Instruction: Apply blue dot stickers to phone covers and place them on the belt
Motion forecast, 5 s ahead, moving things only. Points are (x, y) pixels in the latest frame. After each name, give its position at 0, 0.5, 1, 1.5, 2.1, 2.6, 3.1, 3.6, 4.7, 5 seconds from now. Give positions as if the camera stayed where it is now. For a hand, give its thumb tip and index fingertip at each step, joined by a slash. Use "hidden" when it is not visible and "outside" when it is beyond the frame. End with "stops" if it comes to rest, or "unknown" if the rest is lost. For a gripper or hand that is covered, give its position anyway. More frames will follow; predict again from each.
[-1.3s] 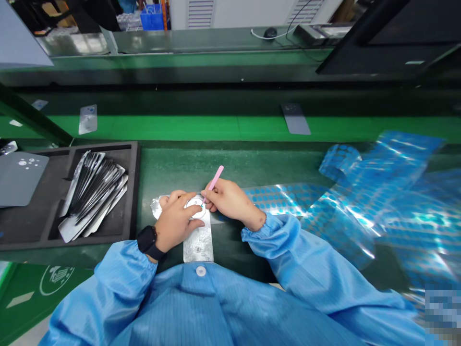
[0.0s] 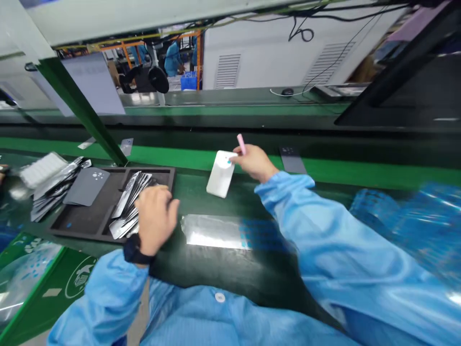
pink tweezers: (241, 145) (254, 178) (257, 202) (256, 209) (254, 209) (240, 204) stops
gray and silver phone cover: (221, 173) (221, 144) stops
gray and silver phone cover: hidden hidden (114, 201) (155, 214) (210, 232) (218, 245) stops
left hand: (176, 203)/(174, 201) (140, 181)/(139, 179) (122, 169)/(121, 164) (213, 199)/(214, 201) (212, 226)/(216, 209) (220, 248)/(217, 225) (223, 253)/(220, 230) (221, 252)/(219, 230) (221, 252)/(222, 232) (221, 251)/(224, 232)
right hand: (230, 166)/(232, 163) (242, 189)/(245, 190) (248, 206)/(244, 215) (243, 215)/(245, 219) (241, 213)/(244, 219) (228, 207)/(232, 216) stops

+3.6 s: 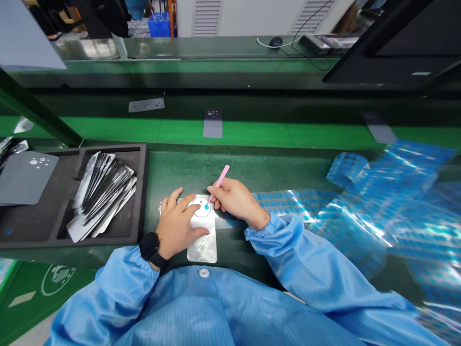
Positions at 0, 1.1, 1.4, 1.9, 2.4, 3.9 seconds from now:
pink tweezers: (219, 182) (219, 182) (220, 180) (205, 192) (233, 97) (239, 189)
gray and silver phone cover: (202, 229) (202, 228) (202, 229) (202, 230) (209, 122) (141, 98)
gray and silver phone cover: (212, 123) (212, 123) (212, 123) (212, 123) (173, 117) (197, 223)
left hand: (204, 231)/(202, 209) (204, 231)/(204, 211) (204, 230)/(206, 211) (204, 230)/(204, 211) (177, 139)/(174, 128) (187, 220)/(189, 210)
right hand: (208, 189)/(211, 198) (208, 189)/(210, 197) (208, 187)/(210, 195) (212, 200)/(208, 200) (218, 120)/(221, 114) (224, 199)/(228, 202)

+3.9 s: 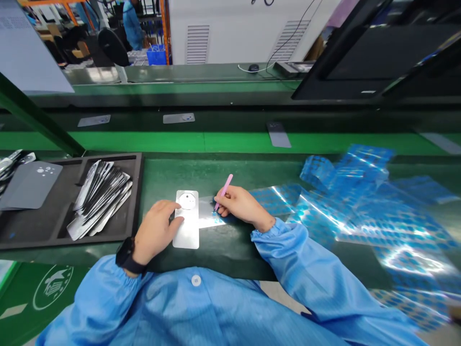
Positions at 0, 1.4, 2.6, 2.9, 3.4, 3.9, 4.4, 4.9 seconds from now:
pink tweezers: (224, 190) (209, 187) (211, 182) (196, 196) (195, 121) (221, 120) (235, 192) (229, 197)
gray and silver phone cover: (187, 219) (191, 227) (193, 226) (192, 226) (173, 143) (156, 133) stops
gray and silver phone cover: (278, 134) (278, 134) (278, 134) (278, 134) (278, 134) (213, 129) (182, 226) (196, 233)
left hand: (178, 218)/(181, 210) (195, 228)/(193, 209) (192, 226)/(197, 215) (192, 226)/(197, 216) (177, 201)/(177, 198) (170, 191)/(167, 187) (182, 211)/(177, 192) (192, 221)/(194, 206)
right hand: (212, 200)/(216, 202) (197, 194)/(200, 200) (209, 191)/(206, 196) (201, 204)/(196, 203) (192, 135)/(197, 130) (219, 134)/(216, 138) (224, 192)/(223, 200) (217, 205)/(219, 208)

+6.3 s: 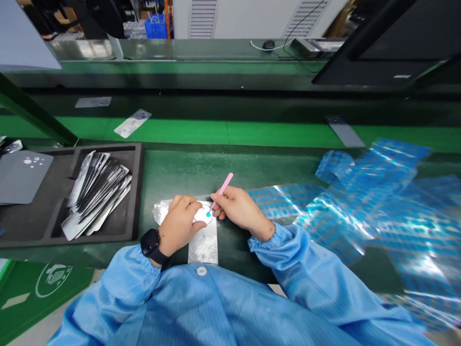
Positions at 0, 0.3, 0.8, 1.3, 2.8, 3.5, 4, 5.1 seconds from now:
pink tweezers: (223, 189) (221, 189) (223, 188) (207, 198) (238, 179) (233, 174) (234, 175) (221, 185)
gray and silver phone cover: (203, 234) (203, 234) (206, 233) (204, 238) (66, 79) stops
gray and silver phone cover: hidden hidden hidden hidden (47, 172) (204, 231) (208, 238) (203, 233)
left hand: (202, 224)/(203, 211) (202, 224)/(204, 212) (200, 223)/(208, 219) (202, 223)/(207, 220) (52, 169)/(38, 175) (191, 220)/(192, 216) (199, 222)/(197, 206) (203, 226)/(201, 212)
right hand: (210, 195)/(213, 204) (209, 196)/(212, 205) (212, 194)/(215, 200) (214, 207)/(208, 207) (228, 180)/(228, 190) (221, 183)/(223, 185) (219, 182)/(225, 188) (207, 194)/(210, 200)

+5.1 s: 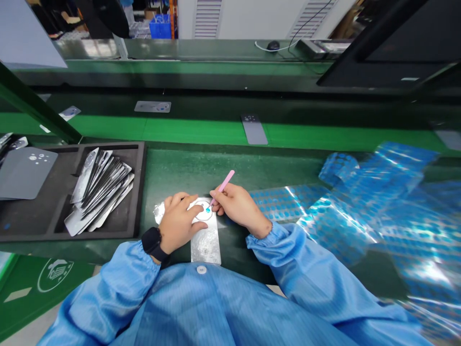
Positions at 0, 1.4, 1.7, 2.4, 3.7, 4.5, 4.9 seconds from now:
pink tweezers: (223, 185) (199, 125) (223, 123) (198, 135) hidden (243, 191) (238, 181)
gray and silver phone cover: (205, 232) (192, 164) (127, 117) stops
gray and silver phone cover: (254, 129) (254, 129) (220, 130) (204, 124) hidden (203, 234) (204, 233)
left hand: (205, 226)/(203, 211) (172, 206)/(169, 201) (76, 200)/(67, 199) (149, 190)/(144, 185) (136, 186)/(133, 184) (197, 213)/(204, 198) (203, 224)/(207, 206)
right hand: (208, 193)/(212, 200) (200, 144)/(201, 141) (215, 129)/(223, 128) (203, 139)/(204, 136) unknown

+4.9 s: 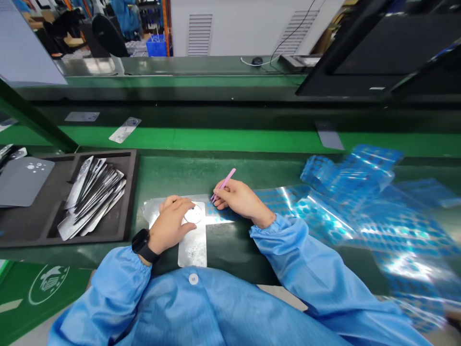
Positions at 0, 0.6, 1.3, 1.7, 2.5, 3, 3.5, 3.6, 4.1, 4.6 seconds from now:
pink tweezers: (224, 184) (222, 183) (214, 190) (213, 190) (213, 191) (215, 190) (197, 199) (194, 195) (209, 109) (224, 166)
gray and silver phone cover: (192, 235) (192, 233) (192, 233) (193, 232) (193, 232) (193, 232) (195, 235) (192, 235) (184, 135) (180, 139)
left hand: (192, 226)/(197, 208) (192, 227)/(197, 208) (191, 227)/(194, 208) (191, 227)/(194, 212) (192, 226)/(197, 215) (190, 226)/(198, 217) (194, 226)/(198, 218) (193, 224)/(193, 214) (84, 175)/(71, 175) (91, 167)/(83, 162)
right hand: (209, 192)/(213, 194) (209, 190)/(212, 193) (202, 197)/(204, 203) (201, 197)/(204, 204) (201, 198)/(203, 204) (202, 197)/(204, 201) (203, 207)/(198, 206) (196, 208)/(195, 204) (198, 124)/(202, 116) (217, 178)/(216, 182)

